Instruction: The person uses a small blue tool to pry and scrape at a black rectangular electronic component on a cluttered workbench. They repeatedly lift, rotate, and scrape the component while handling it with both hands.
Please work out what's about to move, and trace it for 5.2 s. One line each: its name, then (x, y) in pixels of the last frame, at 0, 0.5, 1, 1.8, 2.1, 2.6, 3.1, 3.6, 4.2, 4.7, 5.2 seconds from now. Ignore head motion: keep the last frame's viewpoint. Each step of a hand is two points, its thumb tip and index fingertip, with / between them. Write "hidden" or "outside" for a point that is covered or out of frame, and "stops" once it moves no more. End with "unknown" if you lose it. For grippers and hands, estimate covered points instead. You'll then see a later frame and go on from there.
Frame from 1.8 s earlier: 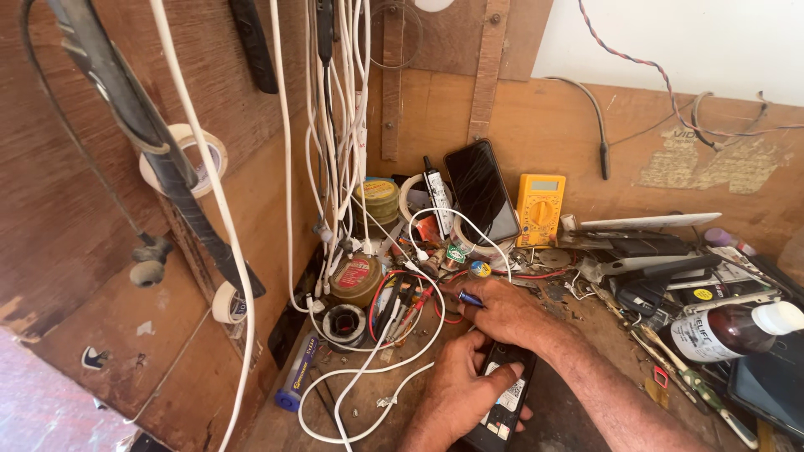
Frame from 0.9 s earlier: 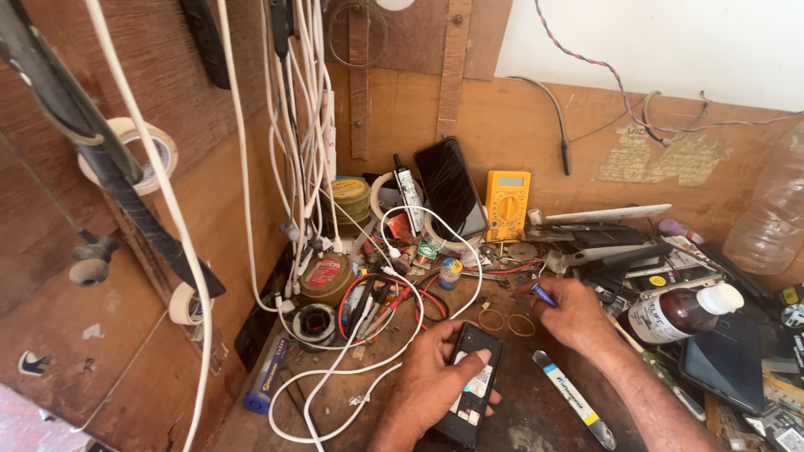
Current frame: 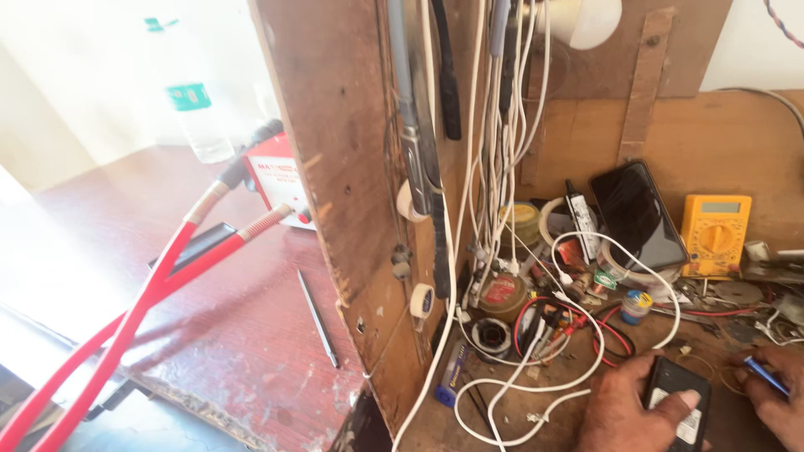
black phone with white labels: (675, 412) (711, 429) (669, 407) (665, 409) (666, 410) (667, 411) (668, 411) (667, 411) (677, 409) (676, 410) (687, 414)
small blue screwdriver: (766, 375) (762, 376) (769, 374) (770, 382) (790, 379) (768, 372) (755, 386) (803, 380) outside outside outside
left hand: (690, 401)/(685, 375) (736, 401)/(725, 377) (683, 367)/(661, 349) (678, 366)/(661, 351) (678, 366)/(663, 352) (678, 366)/(661, 350) (679, 368)/(663, 351) (678, 367)/(664, 352) (658, 343)/(683, 357) (674, 359)/(671, 351) (691, 371)/(697, 346)
right hand: (733, 366)/(725, 352) (757, 389)/(764, 359) (748, 376)/(758, 366) (745, 390)/(755, 384) (760, 382)/(770, 381) (748, 381)/(760, 378) (731, 393)/(743, 387) (780, 387)/(791, 390) outside (800, 407)/outside (797, 410)/outside

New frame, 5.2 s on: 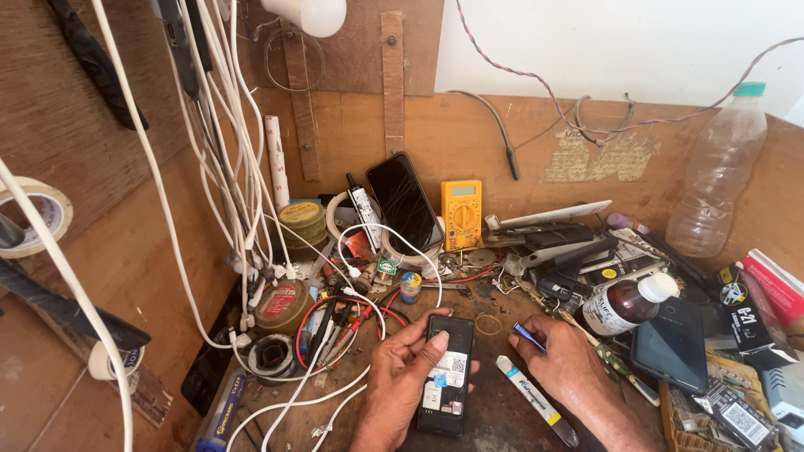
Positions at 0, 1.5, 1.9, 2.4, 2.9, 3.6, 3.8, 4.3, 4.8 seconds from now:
black phone with white labels: (446, 374) (447, 375) (448, 374) (447, 376) (447, 376) (443, 364) stops
small blue screwdriver: (529, 336) (477, 304) (466, 304) (447, 296) (450, 295) (566, 333) (560, 327) (542, 293) (524, 289)
left hand: (444, 337)/(450, 313) (449, 335)/(457, 318) (449, 336)/(457, 317) (448, 334)/(453, 318) (447, 334)/(453, 323) (441, 346)/(438, 323) stops
right hand: (515, 343)/(521, 338) (469, 311)/(475, 285) (456, 312)/(460, 289) (435, 306)/(447, 289) (432, 302)/(452, 290) (555, 331)/(577, 306) (542, 329)/(557, 310) (540, 308)/(532, 298) (531, 309)/(522, 282)

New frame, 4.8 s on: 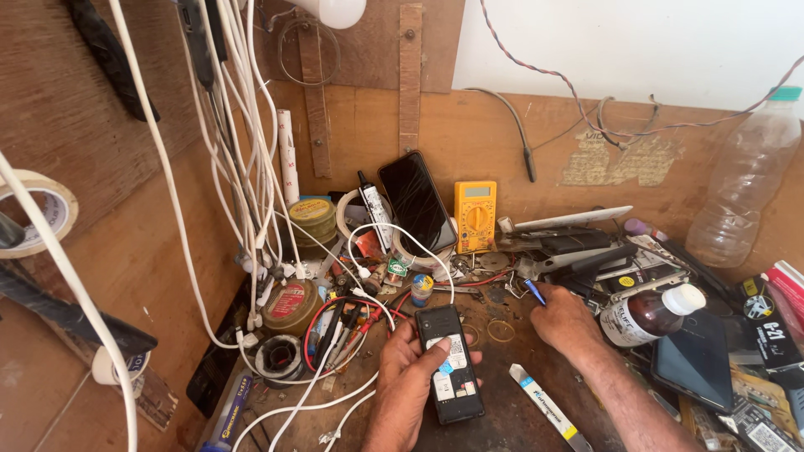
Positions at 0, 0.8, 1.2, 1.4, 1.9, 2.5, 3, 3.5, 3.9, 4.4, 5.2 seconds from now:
small blue screwdriver: (535, 293) (543, 297) (543, 302) (552, 294) (559, 297) (556, 300) (531, 309) (541, 301) (566, 291) (550, 306) (554, 309)
right hand: (543, 313)/(533, 285) (551, 319)/(540, 295) (547, 321)/(528, 301) (549, 314)/(534, 300) (556, 312)/(541, 304) (553, 316)/(536, 309) (525, 326)/(510, 316) (550, 317)/(537, 292) (563, 306)/(550, 296) (557, 326)/(545, 298) (558, 331)/(542, 309)

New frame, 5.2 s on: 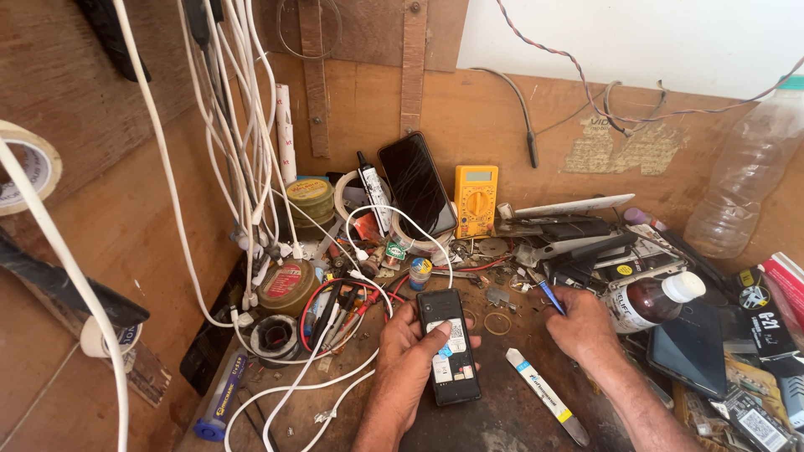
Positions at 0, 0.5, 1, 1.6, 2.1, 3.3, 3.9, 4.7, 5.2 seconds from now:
small blue screwdriver: (551, 296) (561, 284) (554, 289) (555, 290) (548, 299) (537, 296) (524, 278) (550, 282) (557, 277)
right hand: (554, 318)/(539, 296) (560, 306)/(545, 291) (550, 307)/(537, 297) (546, 310)/(540, 300) (530, 317)/(530, 312) (529, 309)/(529, 304) (524, 290)/(519, 276) (546, 293)/(535, 277) (554, 294)/(538, 281)

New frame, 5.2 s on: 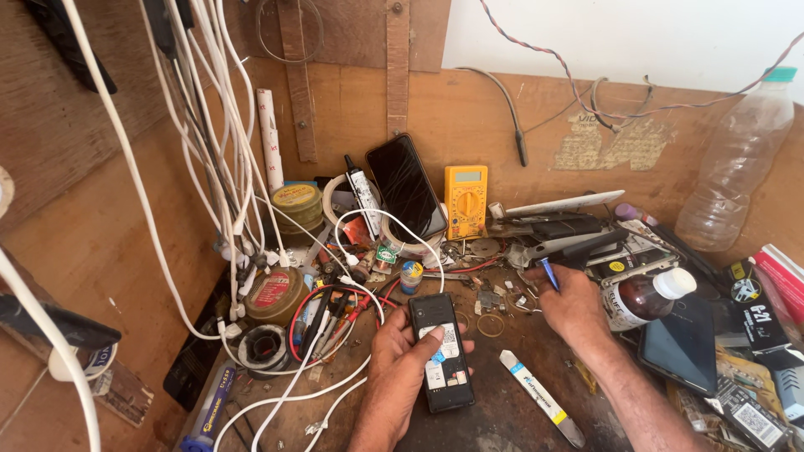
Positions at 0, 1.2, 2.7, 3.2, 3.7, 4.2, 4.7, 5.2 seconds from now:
black phone with white labels: (441, 353) (441, 353) (441, 352) (440, 351) (441, 345) (459, 345) stops
small blue screwdriver: (550, 274) (519, 274) (534, 276) (579, 286) (655, 329) (648, 370) (641, 332) (591, 344)
left hand: (437, 329)/(437, 309) (440, 329)/(439, 307) (440, 329)/(439, 307) (437, 328)/(438, 308) (438, 325)/(437, 304) (459, 325)/(458, 303) stops
right hand: (547, 292)/(531, 278) (522, 289)/(512, 271) (531, 285)/(520, 273) (570, 299)/(561, 304) (643, 326)/(618, 328) (615, 366)/(613, 359) (627, 343)/(619, 339) (586, 356)/(581, 348)

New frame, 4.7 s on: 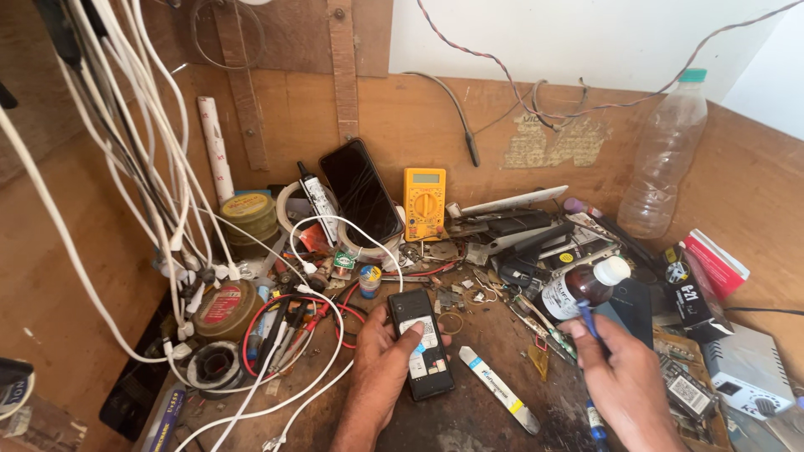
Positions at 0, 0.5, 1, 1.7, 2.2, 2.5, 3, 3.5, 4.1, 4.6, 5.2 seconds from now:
small blue screwdriver: (588, 319) (545, 334) (521, 328) (536, 336) (578, 328) (561, 338) (555, 333) (554, 333) (534, 317) (519, 309) (496, 309)
right hand: (576, 330)/(570, 327) (541, 345)/(537, 339) (531, 350)/(527, 324) (550, 364)/(541, 337) (566, 332)/(546, 314) (572, 363)/(552, 334) (544, 340)/(534, 331) (552, 344)/(547, 337) (525, 330)/(521, 322) (502, 327)/(506, 324) (478, 326)/(485, 322)

